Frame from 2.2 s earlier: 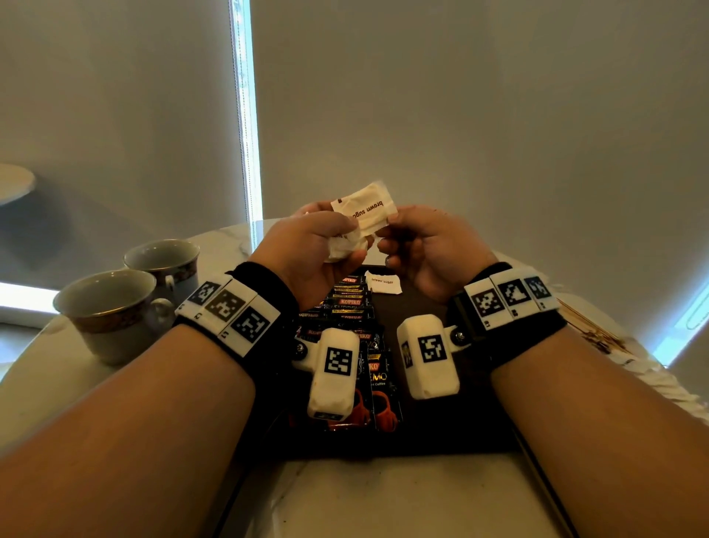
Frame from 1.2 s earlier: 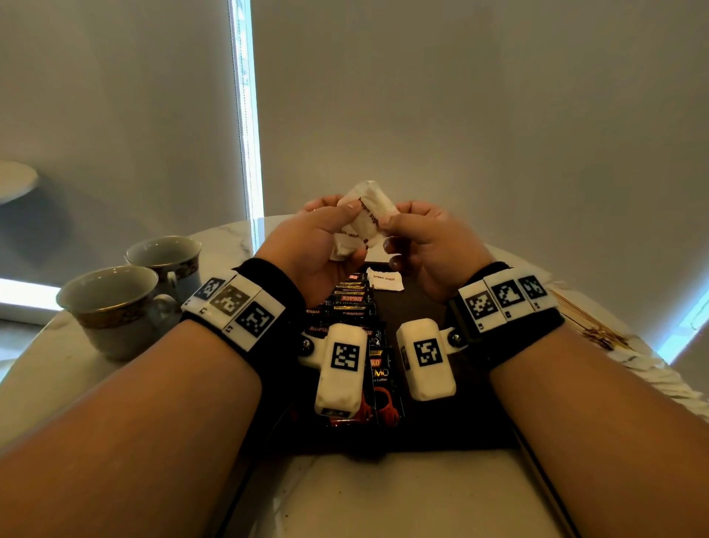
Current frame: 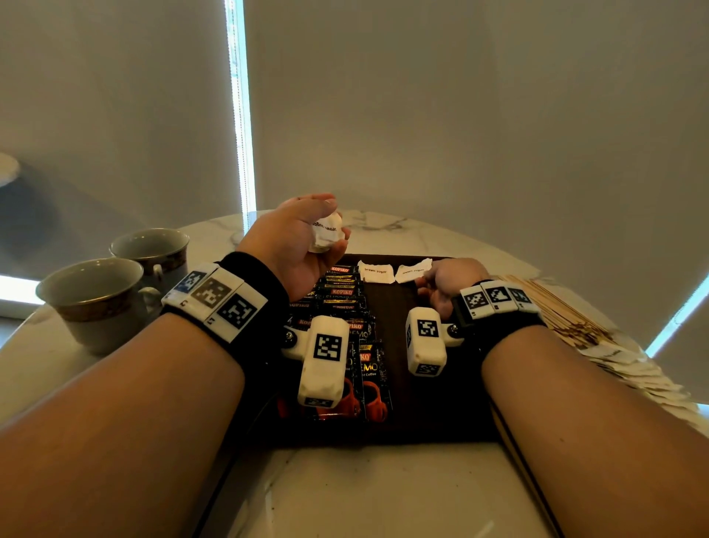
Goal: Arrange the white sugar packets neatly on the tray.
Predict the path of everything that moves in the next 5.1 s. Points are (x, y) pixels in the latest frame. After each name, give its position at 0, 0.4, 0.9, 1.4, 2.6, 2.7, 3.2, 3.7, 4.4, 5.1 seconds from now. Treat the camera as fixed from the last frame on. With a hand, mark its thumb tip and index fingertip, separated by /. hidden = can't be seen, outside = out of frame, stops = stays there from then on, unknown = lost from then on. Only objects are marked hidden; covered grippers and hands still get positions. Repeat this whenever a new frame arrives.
bunch of white sugar packets: (327, 231) (326, 231) (327, 232) (332, 229) (335, 238) (337, 242) (329, 235) stops
white sugar packet: hidden hidden hidden hidden (377, 212) (374, 216) (380, 208) (384, 271) (378, 275) (374, 277)
left hand: (336, 204)/(336, 202) (336, 204)/(336, 203) (337, 202)/(335, 205) (330, 220)/(342, 202) (359, 201)/(353, 207) (357, 209)/(360, 212) (340, 207)/(341, 207) stops
right hand: (430, 278)/(421, 276) (431, 273)/(426, 271) (424, 268)/(422, 270) (424, 266)/(423, 266) (382, 207)/(369, 202) (377, 211)/(365, 200) (391, 219)/(386, 214) (401, 276)/(390, 271) (395, 279)/(386, 273) (388, 263)/(383, 270)

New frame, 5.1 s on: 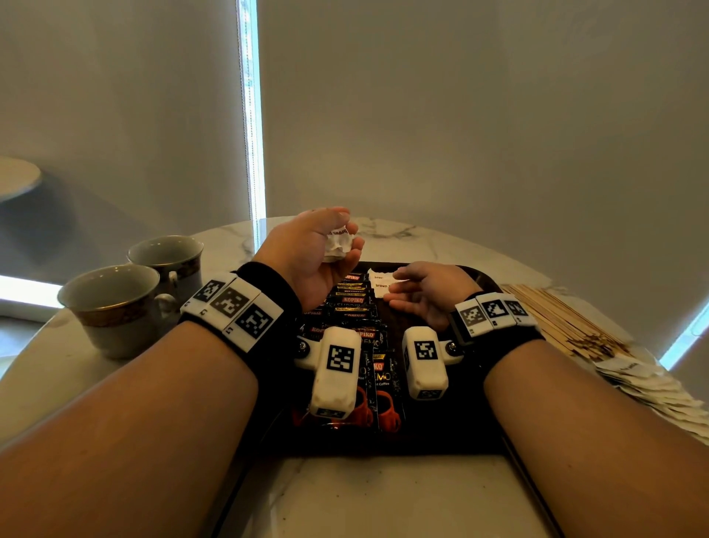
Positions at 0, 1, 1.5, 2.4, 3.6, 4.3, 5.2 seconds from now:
white sugar packet: hidden (366, 220) (389, 223) (435, 233) (423, 283) stops
left hand: (348, 217)/(350, 216) (357, 226)/(360, 214) (366, 226)/(368, 230) (350, 219)/(350, 223) (347, 228)/(349, 216) stops
right hand: (399, 271)/(393, 278) (378, 218)/(376, 233) (396, 213)/(397, 208) (439, 242)/(435, 235) (437, 285)/(432, 287) (429, 274)/(435, 279) (415, 251)/(407, 285)

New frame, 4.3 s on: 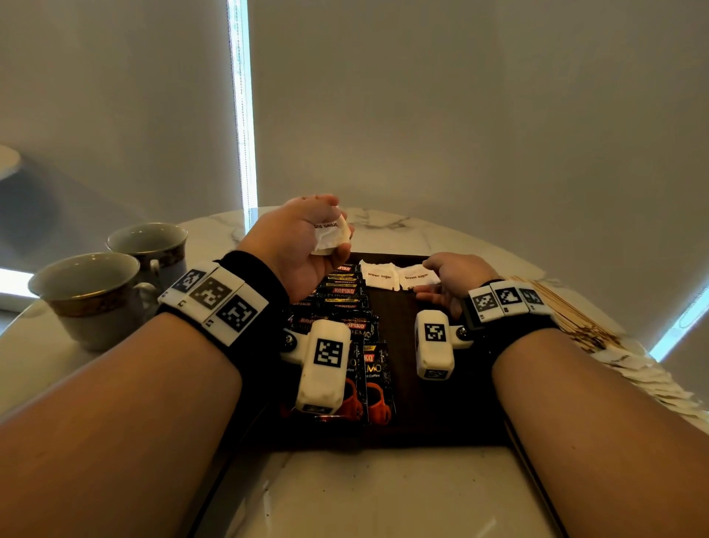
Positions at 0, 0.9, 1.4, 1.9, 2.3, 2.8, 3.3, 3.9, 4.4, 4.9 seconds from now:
white sugar packet: hidden hidden hidden hidden (353, 205) (382, 201) (363, 206) (389, 264) (380, 278) (381, 280)
left hand: (337, 215)/(339, 202) (334, 212)/(336, 200) (334, 212)/(336, 201) (330, 213)/(337, 201) (348, 215)/(348, 202) (351, 203)/(346, 214) (346, 207)/(347, 203) (333, 200)/(336, 206) stops
right hand: (422, 265)/(428, 270) (408, 241)/(399, 276) (425, 238)/(416, 268) (426, 240)/(416, 271) (371, 213)/(367, 231) (392, 210)/(391, 202) (377, 202)/(378, 203) (406, 270)/(395, 269) (401, 284)/(389, 278) (395, 275)/(395, 279)

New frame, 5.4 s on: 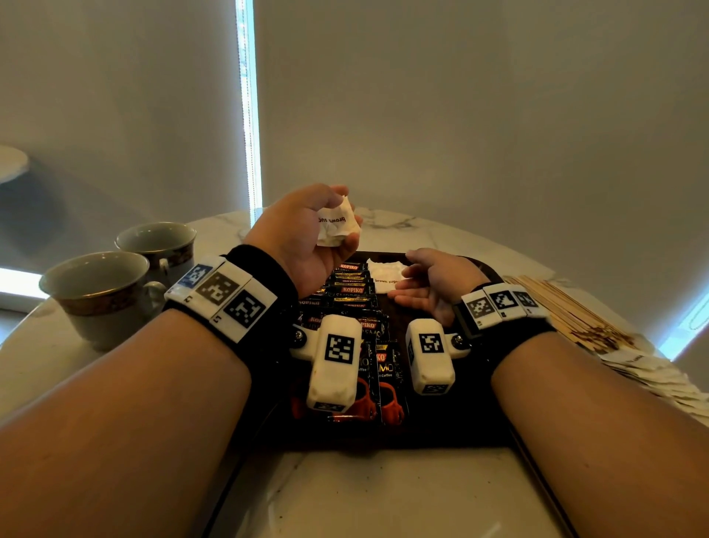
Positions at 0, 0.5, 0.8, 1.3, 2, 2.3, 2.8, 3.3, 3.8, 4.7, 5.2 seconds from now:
bunch of white sugar packets: (337, 222) (349, 230) (347, 232) (349, 230) (349, 232) (350, 228) (351, 226) (348, 228) (348, 227) (355, 238) (350, 241)
white sugar packet: hidden (367, 206) (375, 203) (405, 208) (392, 207) (446, 233) (427, 273) (426, 276) (426, 278) (425, 287) (425, 287)
white sugar packet: hidden hidden hidden hidden hidden hidden hidden hidden hidden (375, 209) (387, 220)
left hand: (341, 204)/(350, 193) (354, 216)/(367, 196) (362, 217)/(354, 199) (362, 195)/(360, 210) (362, 204)/(363, 206) (360, 202)/(359, 205) (360, 203)/(363, 206) (358, 205)/(361, 207) (354, 205)/(363, 205) (364, 218)/(371, 200) (368, 219)/(362, 207)
right hand: (405, 253)/(400, 275) (420, 197)/(413, 226) (376, 224)/(380, 227) (417, 210)/(414, 205) (403, 208)/(403, 210) (453, 233)/(446, 242) (443, 275)/(440, 279) (444, 278)/(442, 282) (441, 275)/(443, 284) (398, 193)/(390, 225) (393, 213)/(382, 218)

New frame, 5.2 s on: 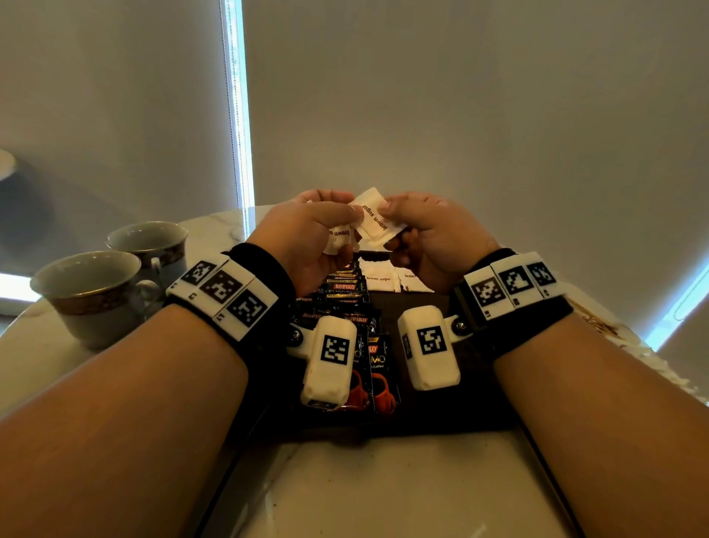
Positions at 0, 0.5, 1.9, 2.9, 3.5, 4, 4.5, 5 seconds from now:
white sugar packet: (376, 216) (372, 201) (384, 277) (380, 280) stops
white sugar packet: hidden hidden hidden hidden (360, 215) (386, 232) (376, 213) (435, 235)
left hand: (357, 216)/(351, 203) (361, 211)/(364, 212) (343, 199)/(342, 204) (332, 224)/(345, 201) (357, 212)/(351, 206) (368, 210)/(364, 214) (364, 211)/(364, 211) (351, 204)/(352, 207)
right hand: (381, 209)/(371, 214) (384, 206)/(387, 208) (400, 281)/(393, 274) (396, 256)/(395, 274) (378, 220)/(381, 219) (386, 206)/(380, 197) (388, 215)/(391, 208) (445, 235)/(445, 237)

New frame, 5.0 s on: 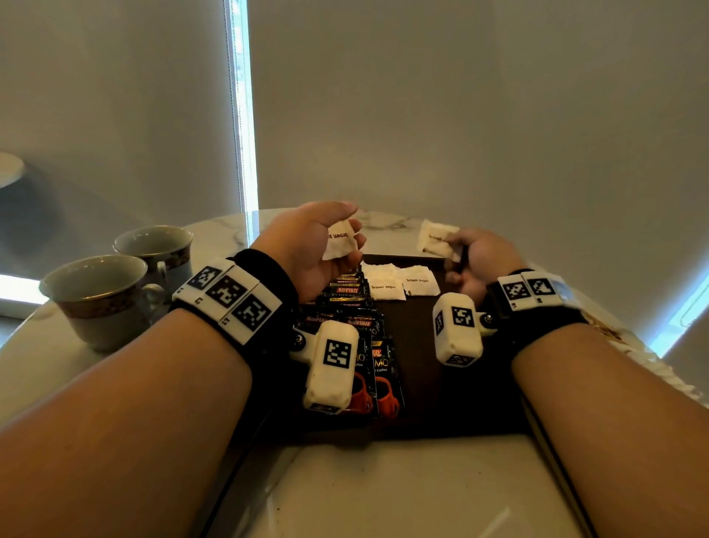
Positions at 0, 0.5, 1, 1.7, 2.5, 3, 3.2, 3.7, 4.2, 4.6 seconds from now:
white sugar packet: (439, 240) (422, 284) (420, 284) (422, 288) (422, 288) (422, 288) (422, 288) hidden hidden hidden
white sugar packet: hidden hidden hidden hidden (369, 215) (390, 227) (386, 218) (395, 265) (389, 286) (388, 288)
left hand: (355, 209)/(356, 212) (354, 209)/(357, 211) (354, 209)/(357, 211) (339, 226)/(362, 211) (368, 211)/(358, 216) (375, 221)/(375, 223) (367, 223)/(368, 218) (346, 209)/(347, 214) (342, 215)/(350, 209) (342, 219)/(352, 208)
right hand: (448, 240)/(448, 241) (431, 284)/(431, 288) (430, 276)/(432, 286) (442, 265)/(438, 274) (386, 225)/(380, 223) (391, 207)/(389, 205) (392, 211)/(384, 215) (408, 272)/(405, 271) (406, 290)/(404, 288) (405, 290)/(402, 286)

